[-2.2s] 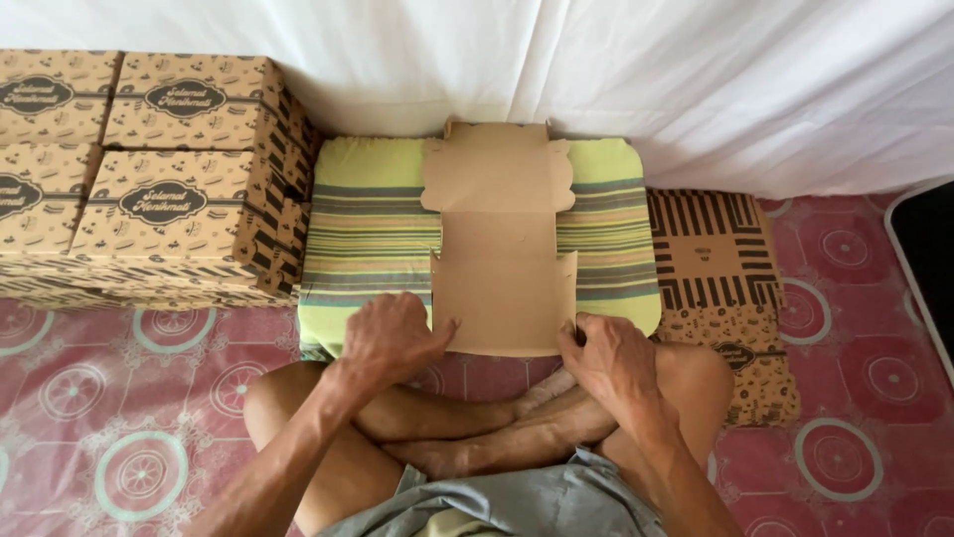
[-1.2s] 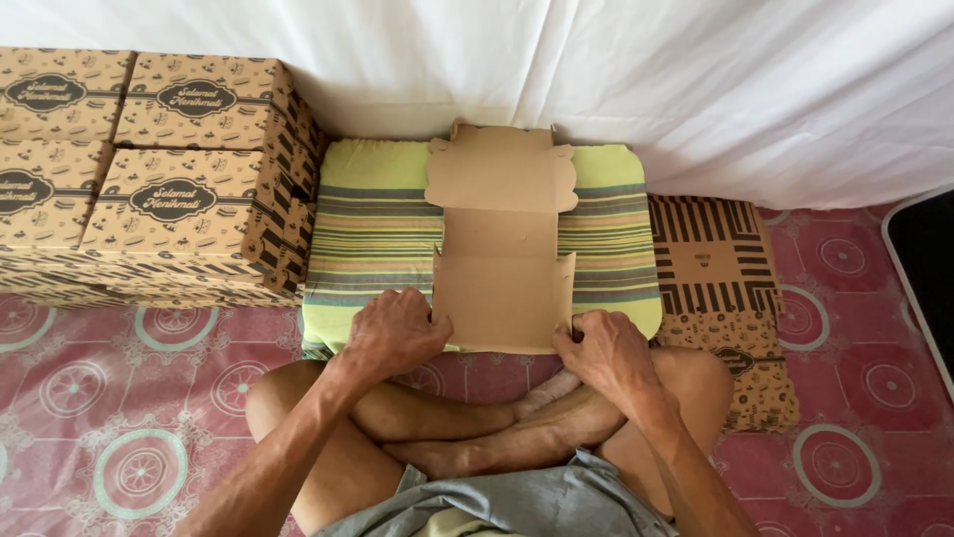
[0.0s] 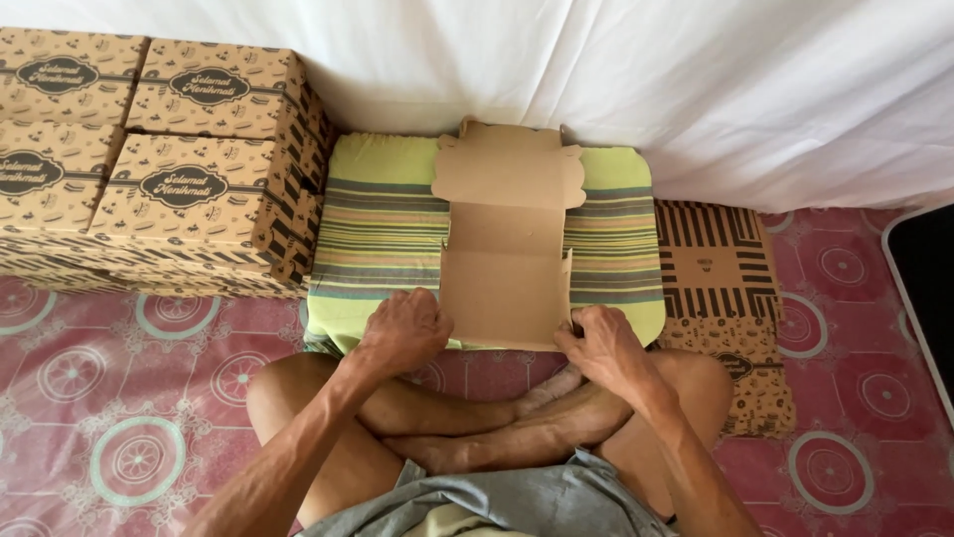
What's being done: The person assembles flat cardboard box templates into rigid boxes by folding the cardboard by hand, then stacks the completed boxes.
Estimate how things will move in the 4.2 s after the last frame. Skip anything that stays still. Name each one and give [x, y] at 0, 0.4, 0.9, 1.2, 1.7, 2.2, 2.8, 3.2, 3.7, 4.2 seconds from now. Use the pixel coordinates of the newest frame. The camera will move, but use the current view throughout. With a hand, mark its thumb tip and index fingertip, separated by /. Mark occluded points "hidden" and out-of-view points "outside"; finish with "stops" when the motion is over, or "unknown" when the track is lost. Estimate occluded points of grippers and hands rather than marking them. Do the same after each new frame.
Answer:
brown foldable cardboard box: [507, 239] [507, 240] [507, 234] [508, 236] [510, 239] [513, 232] [509, 257] [509, 252] [509, 265] [502, 259]
left hand: [443, 318]/[428, 334] [437, 320]/[430, 339] [444, 315]/[430, 326] [448, 289]/[423, 307] [428, 177]/[418, 190] [440, 191]/[440, 191] [446, 232]/[443, 231] [462, 241]/[435, 226] [453, 229]/[455, 233] [442, 230]/[451, 245]
right hand: [559, 332]/[587, 358] [560, 328]/[587, 356] [559, 327]/[586, 354] [570, 290]/[590, 323] [581, 198]/[593, 203] [581, 209]/[585, 204] [585, 227]/[593, 225] [559, 228]/[582, 226] [580, 237]/[581, 230] [566, 227]/[572, 235]

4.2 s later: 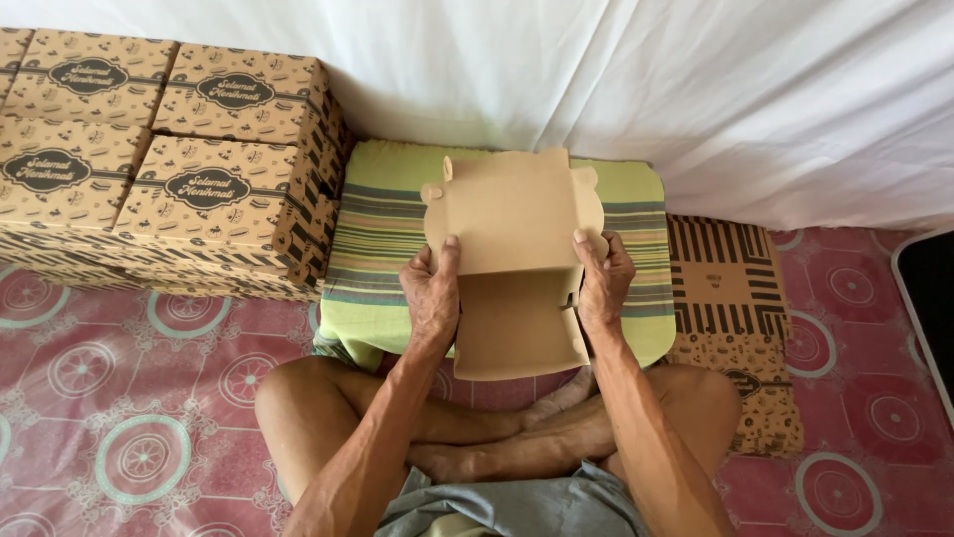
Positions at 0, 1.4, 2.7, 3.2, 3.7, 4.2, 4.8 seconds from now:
brown foldable cardboard box: [516, 265] [506, 211] [512, 216] stops
left hand: [458, 234]/[465, 250] [411, 172]/[419, 181] [447, 264]/[446, 270] [454, 253]/[442, 248] [436, 250]/[435, 243] [449, 248]/[436, 243] [455, 253]/[442, 246]
right hand: [578, 236]/[584, 244] [473, 253]/[484, 234] [467, 254]/[468, 254] [467, 253]/[467, 253] [467, 251]/[466, 247] [465, 247]/[465, 252] [461, 243]/[469, 250]

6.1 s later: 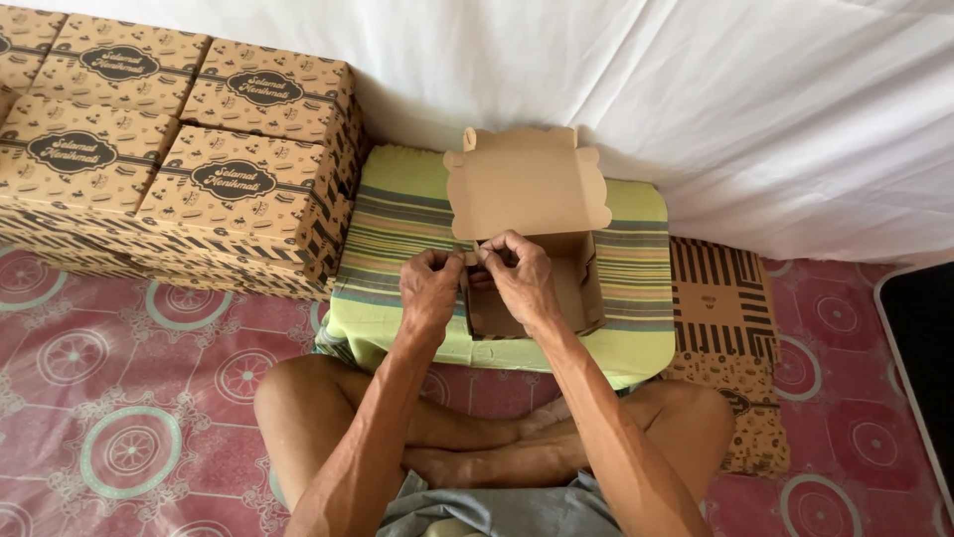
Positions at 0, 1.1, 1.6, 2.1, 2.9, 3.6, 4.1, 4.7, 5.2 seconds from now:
brown foldable cardboard box: [529, 231] [538, 234] [532, 235] [531, 235] [484, 226] [496, 221] stops
left hand: [457, 258]/[460, 267] [468, 256]/[466, 267] [500, 256]/[476, 273] [488, 266]/[474, 289] [423, 250]/[419, 259] [550, 243]/[521, 258] [540, 251]/[533, 260] stops
right hand: [482, 257]/[478, 255] [486, 250]/[490, 253] [494, 265]/[491, 266] [493, 270]/[486, 269] [590, 285]/[596, 287] [557, 274]/[561, 270] [559, 270]/[559, 264] [560, 271]/[558, 276] [552, 261]/[553, 270]

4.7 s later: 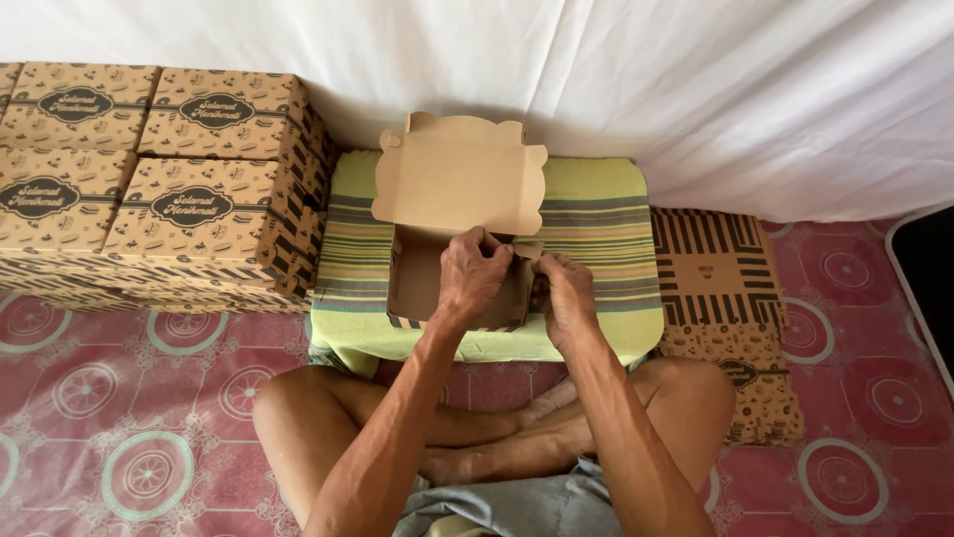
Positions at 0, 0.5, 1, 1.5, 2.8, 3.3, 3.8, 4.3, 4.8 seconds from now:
right hand: [537, 262]/[536, 267] [527, 253]/[530, 262] [520, 254]/[528, 264] [518, 252]/[524, 260] [514, 254]/[522, 263] stops

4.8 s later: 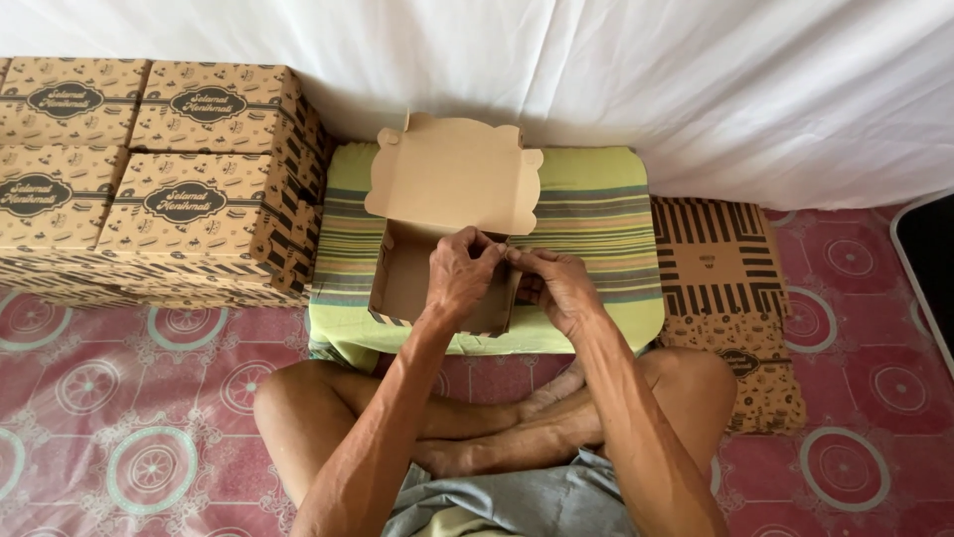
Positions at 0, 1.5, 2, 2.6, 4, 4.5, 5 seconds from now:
brown foldable cardboard box: [452, 225] [448, 224] [450, 223] [453, 223] [455, 225] [462, 225] [479, 227]
left hand: [499, 250]/[495, 257] [499, 249]/[494, 257] [501, 244]/[500, 251] [491, 249]/[494, 260] [498, 255]/[501, 258] [497, 255]/[501, 257] [397, 238]/[384, 266]
right hand: [510, 252]/[521, 257] [507, 252]/[514, 257] [518, 247]/[522, 256] [526, 243]/[520, 260] [505, 253]/[521, 271] [510, 250]/[521, 264] [537, 243]/[548, 257]

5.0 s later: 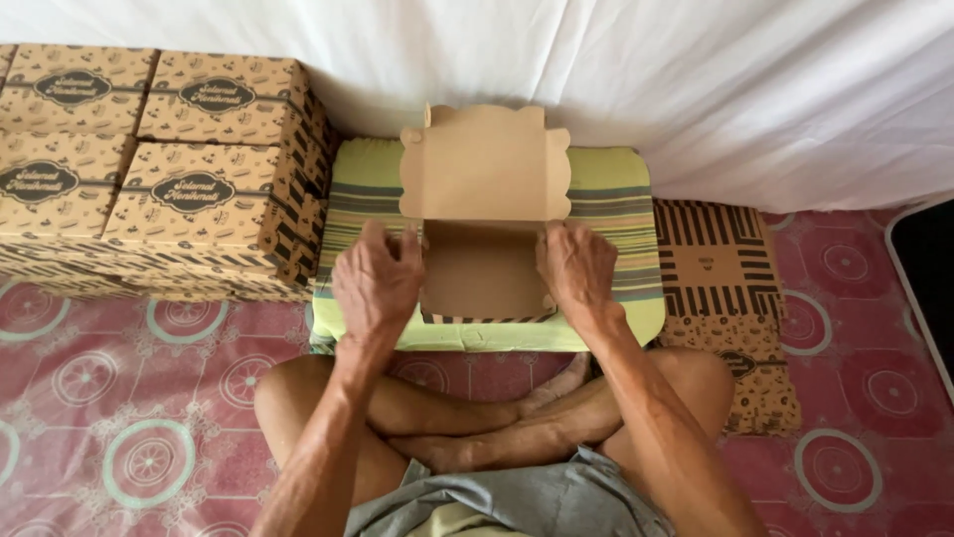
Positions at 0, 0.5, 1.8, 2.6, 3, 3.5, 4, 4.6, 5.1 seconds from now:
brown foldable cardboard box: [484, 219] [487, 220] [489, 229] [525, 246] [523, 232] [518, 227] [527, 239] [521, 245] [526, 250]
left hand: [406, 227]/[392, 254] [426, 246]/[424, 260] [444, 264]/[438, 289] [366, 217]/[391, 234] [400, 171]/[414, 191] [420, 203]/[432, 177] [419, 209]/[434, 185] [428, 186]/[434, 215] [476, 181]/[469, 208]
right hand: [542, 237]/[552, 251] [543, 242]/[554, 264] [556, 233]/[570, 254] [574, 219]/[578, 209] [474, 313]/[477, 287] [511, 277]/[503, 266] [530, 132]/[507, 122] [516, 130]/[513, 128] [512, 143]/[510, 134]

